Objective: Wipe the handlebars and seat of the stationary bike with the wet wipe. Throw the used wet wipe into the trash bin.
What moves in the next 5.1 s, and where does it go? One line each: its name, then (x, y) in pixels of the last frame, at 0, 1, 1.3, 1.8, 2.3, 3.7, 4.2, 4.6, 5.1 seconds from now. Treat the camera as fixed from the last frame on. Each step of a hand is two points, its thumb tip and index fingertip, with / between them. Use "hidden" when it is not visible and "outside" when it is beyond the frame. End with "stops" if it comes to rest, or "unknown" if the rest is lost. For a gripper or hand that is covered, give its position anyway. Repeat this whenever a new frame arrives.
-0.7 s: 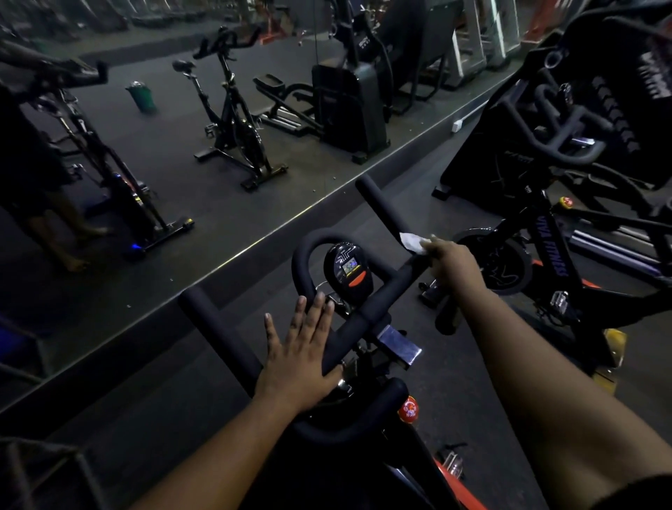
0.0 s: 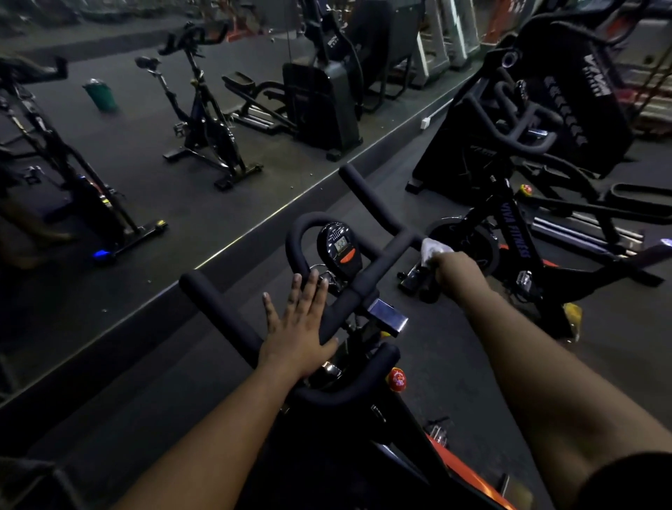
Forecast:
white wet wipe: (434, 250) outside outside outside hidden outside outside outside outside
left hand: (341, 336)/(319, 277) outside outside outside unknown
right hand: (435, 277)/(432, 266) outside outside unknown

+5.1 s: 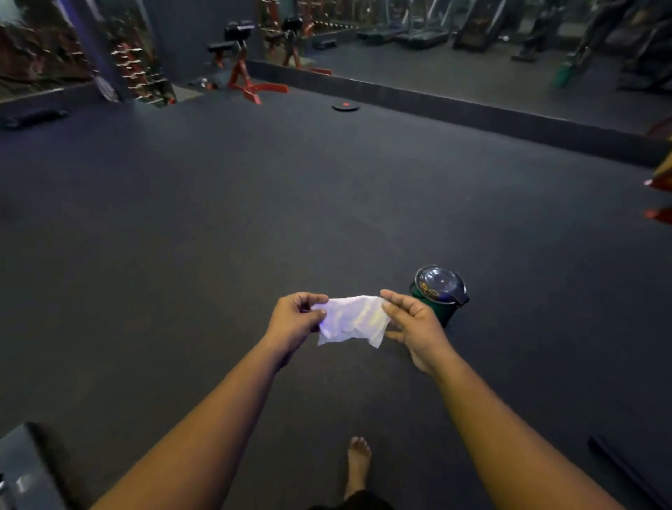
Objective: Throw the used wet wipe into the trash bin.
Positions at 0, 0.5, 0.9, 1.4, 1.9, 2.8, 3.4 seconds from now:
white wet wipe: (352, 320) (363, 243) (370, 213) (395, 198) (417, 192) (427, 193) (432, 198)
left hand: (321, 317)/(325, 306) (358, 249)/(351, 241) (363, 211)/(362, 204) (391, 188)/(391, 189) (411, 188)/(412, 186) (423, 187)/(426, 190) (430, 194)/(432, 196)
right hand: (384, 309)/(380, 299) (360, 251)/(365, 238) (377, 221)/(382, 213) (401, 202)/(399, 204) (425, 196)/(424, 195) (431, 195)/(432, 199) (434, 200)/(435, 200)

